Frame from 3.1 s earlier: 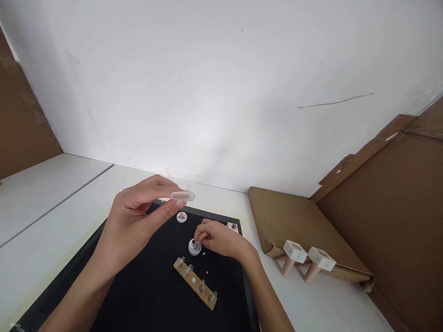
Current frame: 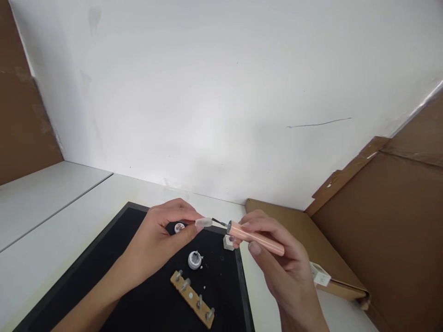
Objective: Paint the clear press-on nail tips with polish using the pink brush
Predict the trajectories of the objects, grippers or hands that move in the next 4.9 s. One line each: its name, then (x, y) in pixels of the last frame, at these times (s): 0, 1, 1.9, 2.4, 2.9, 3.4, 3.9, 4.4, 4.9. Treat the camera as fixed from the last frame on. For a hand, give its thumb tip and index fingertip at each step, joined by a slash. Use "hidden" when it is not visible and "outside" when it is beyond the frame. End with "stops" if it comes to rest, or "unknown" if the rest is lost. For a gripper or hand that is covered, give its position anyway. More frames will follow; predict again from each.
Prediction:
clear press-on nail tip on a small holder: (204, 222) (207, 230) (214, 239) (215, 241) (216, 247) (218, 253) (216, 259) (211, 231) (201, 215)
pink-handled polish brush: (252, 237) (256, 243) (265, 243) (253, 242) (261, 256) (254, 258) (259, 244) (257, 229) (261, 234)
left hand: (202, 221)/(212, 226) (199, 226)/(213, 228) (199, 230)/(212, 236) (201, 237)/(215, 243) (201, 244)/(213, 249) (204, 250)/(217, 257) (206, 249)/(219, 256) (211, 237)/(210, 240) (201, 217)/(198, 230)
right hand: (251, 236)/(241, 231) (249, 249)/(244, 244) (255, 242)/(269, 230) (252, 249)/(262, 225) (258, 262)/(276, 247) (255, 264)/(266, 248) (252, 250)/(279, 229) (259, 223)/(265, 207) (254, 234)/(264, 225)

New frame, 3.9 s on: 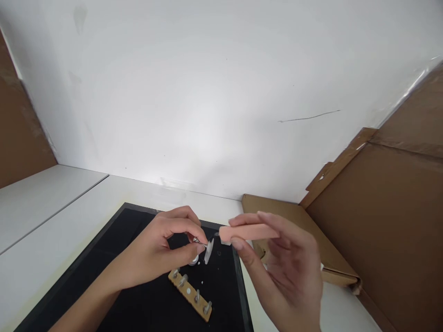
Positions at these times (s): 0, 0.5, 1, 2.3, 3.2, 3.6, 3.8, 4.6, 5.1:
clear press-on nail tip on a small holder: (208, 251) (203, 224) (193, 209) (200, 224) (201, 223) (198, 225) (200, 227) (201, 228) (204, 234)
pink-handled polish brush: (246, 232) (246, 220) (249, 224) (241, 244) (241, 243) (253, 238) (240, 243) (240, 249) (259, 239)
left hand: (199, 242)/(210, 247) (203, 230)/(202, 233) (193, 212)/(190, 224) (202, 222)/(201, 238) (201, 221)/(202, 235) (200, 222)/(200, 237) (201, 223)/(200, 240) (201, 224)/(201, 239) (199, 227)/(201, 242)
right hand: (241, 240)/(262, 216) (247, 214)/(254, 198) (242, 224)/(252, 214) (235, 247)/(239, 250) (236, 247)/(237, 248) (244, 241)/(252, 243) (237, 245)/(239, 245) (238, 254)/(241, 257) (248, 244)/(257, 238)

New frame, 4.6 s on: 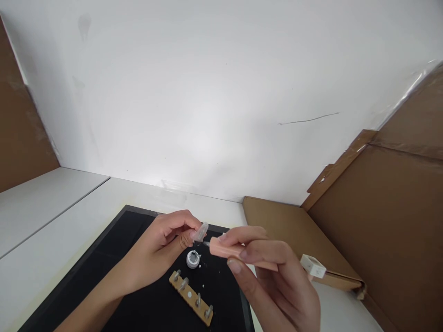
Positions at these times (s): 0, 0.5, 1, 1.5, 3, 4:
clear press-on nail tip on a small holder: (201, 232) (204, 238) (206, 230) (206, 230) (186, 206) (189, 209)
pink-handled polish brush: (240, 254) (259, 243) (233, 246) (237, 241) (201, 248) (229, 225)
left hand: (201, 228)/(202, 243) (200, 231)/(202, 246) (194, 228)/(203, 235) (193, 229)/(203, 234) (176, 209)/(182, 214) (182, 213)/(187, 220)
right hand: (238, 258)/(241, 262) (248, 248)/(256, 243) (237, 261)/(232, 266) (240, 258)/(237, 262) (192, 255)/(194, 254) (229, 223)/(229, 224)

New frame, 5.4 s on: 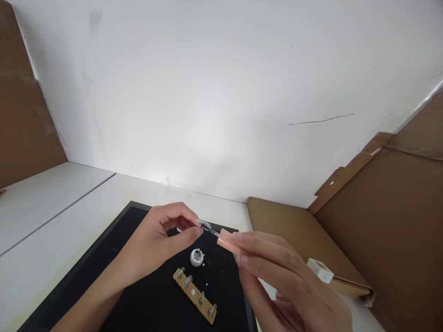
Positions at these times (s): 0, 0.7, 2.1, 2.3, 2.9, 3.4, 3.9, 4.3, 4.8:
pink-handled polish brush: (234, 245) (228, 241) (241, 242) (234, 241) (235, 242) (248, 252) (231, 239) (233, 239) (244, 237)
left hand: (202, 227)/(200, 232) (199, 225)/(198, 234) (200, 226)/(200, 233) (202, 230)/(202, 237) (203, 229)/(203, 237) (203, 226)/(204, 233) (202, 225)/(205, 231) (203, 223)/(206, 230) (202, 222)/(208, 225)
right hand: (247, 260)/(233, 261) (243, 257)/(221, 257) (253, 257)/(241, 268) (248, 256)/(233, 267) (247, 254)/(231, 265) (247, 251)/(242, 247) (237, 245)/(228, 246) (241, 247)/(231, 246) (250, 244)/(243, 243)

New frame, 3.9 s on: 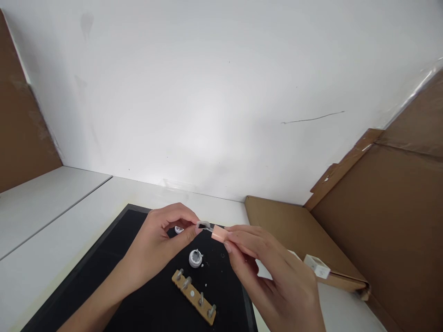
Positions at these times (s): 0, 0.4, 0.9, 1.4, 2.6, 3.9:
clear press-on nail tip on a small holder: (204, 224) (203, 224) (202, 225) (205, 230) (211, 232) (214, 235)
pink-handled polish brush: (226, 238) (228, 238) (239, 236) (232, 239) (232, 241) (232, 243)
left hand: (199, 225)/(202, 231) (199, 223)/(203, 230) (198, 223)/(204, 225) (197, 222)/(206, 228) (198, 227)/(209, 235) (203, 231)/(213, 238)
right hand: (233, 244)/(224, 245) (236, 246)/(227, 244) (246, 243)/(238, 242) (239, 245)/(229, 243) (241, 248)/(228, 250) (244, 248)/(228, 247)

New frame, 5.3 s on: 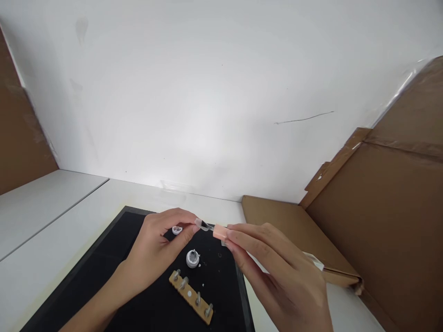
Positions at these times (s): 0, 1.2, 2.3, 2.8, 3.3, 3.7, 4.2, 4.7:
clear press-on nail tip on a small holder: (201, 224) (201, 223) (192, 208) stops
pink-handled polish brush: (226, 235) (224, 234) (223, 241) (199, 246) (196, 248) (194, 250) (198, 252) (198, 253)
left hand: (194, 223)/(200, 229) (197, 225)/(202, 229) (189, 213)/(192, 213) (186, 212)/(191, 213) stops
right hand: (236, 243)/(221, 237) (228, 239)/(214, 230) (222, 234)/(218, 246) (195, 247)/(198, 242) unknown

